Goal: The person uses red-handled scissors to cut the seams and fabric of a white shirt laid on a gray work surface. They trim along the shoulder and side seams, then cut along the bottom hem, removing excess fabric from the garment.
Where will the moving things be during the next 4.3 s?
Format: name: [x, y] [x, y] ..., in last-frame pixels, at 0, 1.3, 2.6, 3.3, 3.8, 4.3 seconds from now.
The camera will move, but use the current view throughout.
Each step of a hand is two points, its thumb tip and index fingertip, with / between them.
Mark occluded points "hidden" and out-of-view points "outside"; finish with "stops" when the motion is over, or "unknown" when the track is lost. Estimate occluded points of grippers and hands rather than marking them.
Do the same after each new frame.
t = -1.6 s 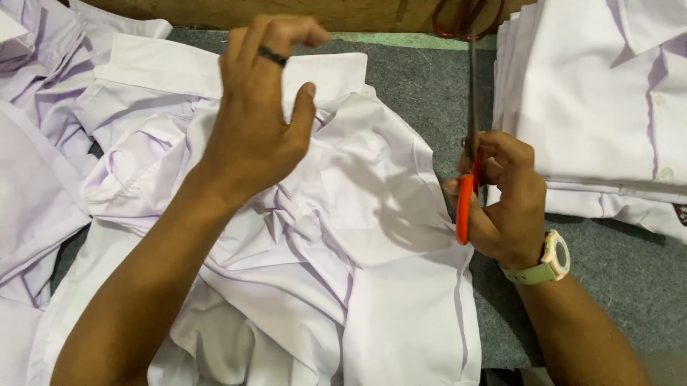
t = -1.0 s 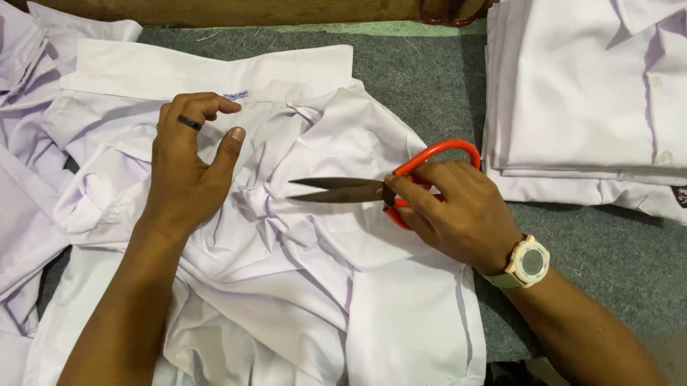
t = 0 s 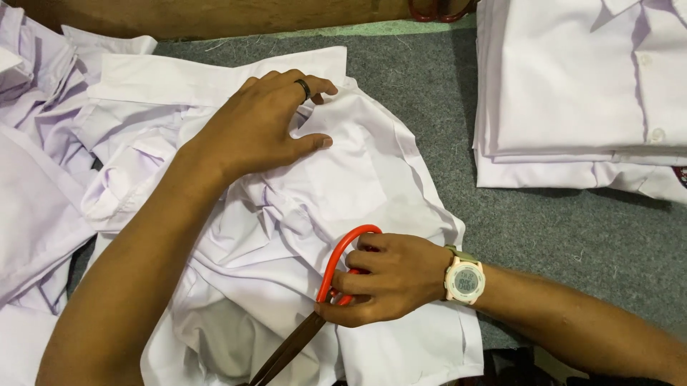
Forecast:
red-handled scissors: [321, 311] [320, 309] [314, 307] [310, 288] [311, 291] [348, 257]
crumpled white collared shirt: [279, 225] [277, 217] [275, 217] [272, 211] [270, 206] [255, 205]
left hand: [323, 144]/[332, 92] [324, 123]/[330, 96] [314, 83]/[298, 31] unknown
right hand: [333, 300]/[319, 307] [333, 299]/[316, 304] [325, 294]/[315, 298] [322, 278]/[300, 268] [322, 284]/[310, 273] [355, 263]/[359, 237]

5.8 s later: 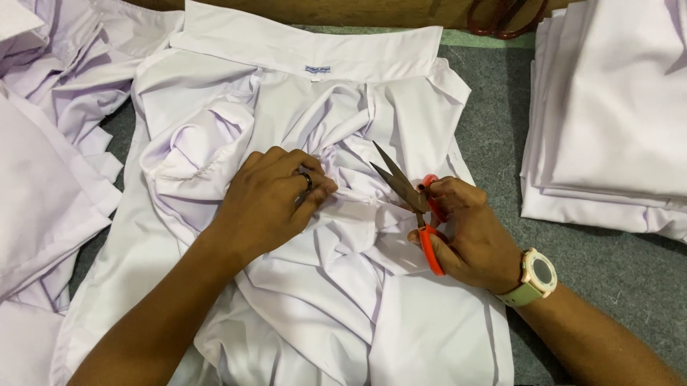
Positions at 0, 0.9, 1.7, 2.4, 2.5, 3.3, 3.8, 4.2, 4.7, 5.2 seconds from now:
red-handled scissors: [416, 203] [415, 207] [424, 204] [424, 202] [426, 201] [426, 199] [465, 131] [419, 92] [436, 118] [413, 123]
crumpled white collared shirt: [303, 214] [303, 223] [310, 221] [307, 219] [309, 218] [306, 216] [307, 216] [300, 219] [298, 213] [303, 200]
left hand: [325, 191]/[322, 193] [331, 181]/[334, 177] [391, 81]/[387, 87] [339, 149]/[330, 105] [332, 156]/[330, 113] [320, 123]/[331, 97] [328, 111]/[332, 113] [347, 141]/[350, 108] [341, 131]/[347, 134] [356, 148]/[326, 148]
right hand: [416, 234]/[436, 184] [420, 231]/[432, 189] [420, 234]/[441, 191] [426, 225]/[437, 185] [424, 223]/[436, 182] [422, 225]/[436, 182] [412, 180]/[480, 140] [388, 126]/[441, 96] [405, 135]/[454, 112] [393, 149]/[440, 120]

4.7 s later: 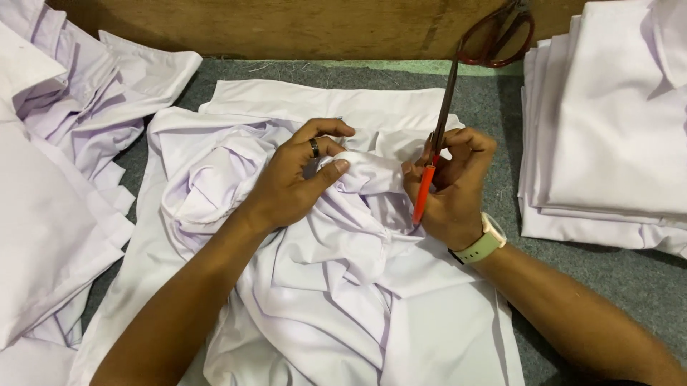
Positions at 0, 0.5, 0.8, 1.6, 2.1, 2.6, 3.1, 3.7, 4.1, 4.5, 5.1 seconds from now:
red-handled scissors: [435, 147] [413, 152] [409, 152] [421, 156] [404, 180] [410, 182] stops
crumpled white collared shirt: [306, 241] [310, 228] stops
left hand: [346, 162]/[351, 164] [360, 177]/[331, 177] [358, 167]/[352, 163] [362, 177]/[363, 170] [346, 176]/[350, 169] [342, 177]/[347, 161] [345, 177]/[347, 161] [346, 173]/[345, 159] [347, 176]/[349, 161] [346, 178]/[352, 169] [348, 176]/[352, 169]
right hand: [406, 163]/[452, 142] [395, 176]/[439, 149] [390, 179]/[431, 150] [422, 181]/[431, 141] [415, 194]/[415, 160] [425, 201]/[418, 162] [424, 200]/[420, 162] [429, 197]/[422, 164] stops

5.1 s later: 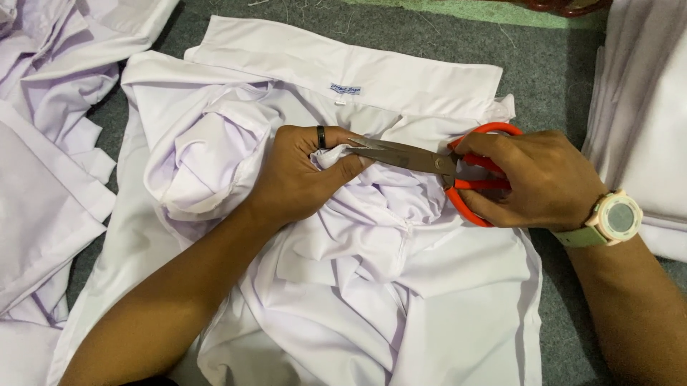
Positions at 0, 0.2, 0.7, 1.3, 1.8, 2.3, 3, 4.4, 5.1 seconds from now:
red-handled scissors: [443, 165] [444, 166] [448, 160] [539, 93] [604, 45] [578, 55] [551, 73] [440, 161] [440, 165]
left hand: [368, 158]/[374, 149] [368, 157]/[374, 146] [372, 155]/[375, 151] [370, 151]/[370, 142] [368, 154]/[366, 135] [353, 132]/[364, 125] [362, 147]/[364, 130] [354, 135]/[356, 127] [352, 133]/[356, 126]
right hand: [465, 183]/[460, 143] [468, 183]/[462, 143] [467, 184]/[466, 140] [517, 130]/[540, 96] [648, 59]/[584, 86] [610, 72]/[547, 97] [550, 114]/[557, 63] [451, 182]/[450, 146] [453, 184]/[450, 151]

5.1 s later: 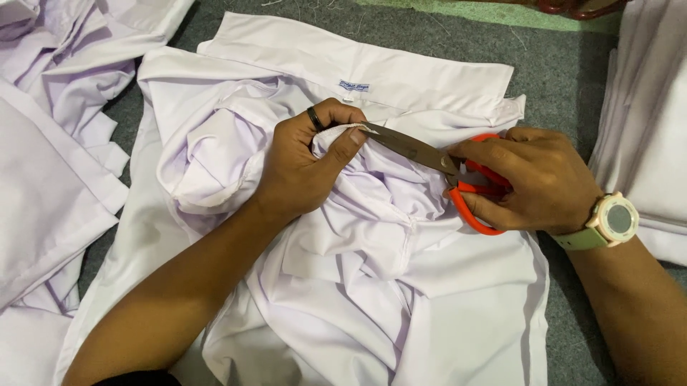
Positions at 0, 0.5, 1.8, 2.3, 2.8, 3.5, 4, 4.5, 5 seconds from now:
left hand: [360, 131]/[364, 124] [361, 134]/[364, 124] [364, 140]/[366, 129] [363, 139]/[367, 131] [366, 145]/[369, 133] [368, 148]/[370, 140] [369, 154]/[372, 144] [372, 158]/[372, 147] [377, 168]/[380, 154]

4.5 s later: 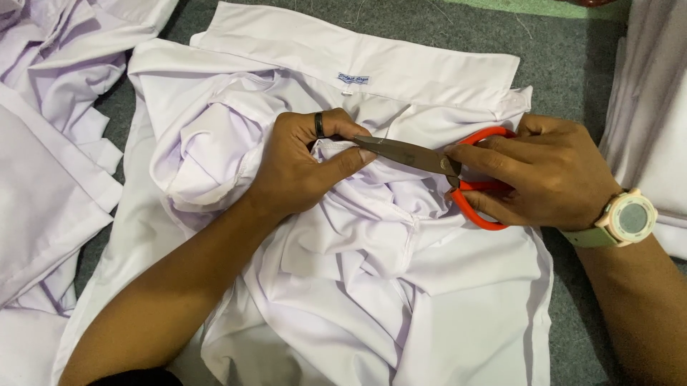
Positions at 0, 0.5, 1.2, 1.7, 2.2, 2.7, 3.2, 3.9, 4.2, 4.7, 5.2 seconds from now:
red-handled scissors: [448, 165] [447, 169] [448, 170] [447, 167] [446, 169] [444, 171] [457, 162] [556, 63] [562, 58] stops
crumpled white collared shirt: [320, 207] [321, 211] [320, 212] [320, 211] [320, 211] [319, 211] [322, 213] [327, 211] [326, 213] [326, 212] [339, 215]
left hand: [373, 154]/[372, 142] [377, 164]/[380, 149] [378, 163]/[379, 150] [373, 162]/[378, 149] [375, 168]/[378, 156] [377, 172]/[378, 160] [381, 167]/[382, 158] [346, 104]/[368, 110] [369, 118]/[375, 121] [379, 133]/[374, 122] [392, 173]/[394, 171]
right hand: [456, 186]/[454, 154] [458, 191]/[451, 154] [460, 188]/[454, 155] [459, 189]/[452, 153] [459, 190]/[452, 152] [455, 186]/[452, 155] [463, 188]/[464, 147] [560, 80]/[540, 64] [571, 72]/[540, 63] stops

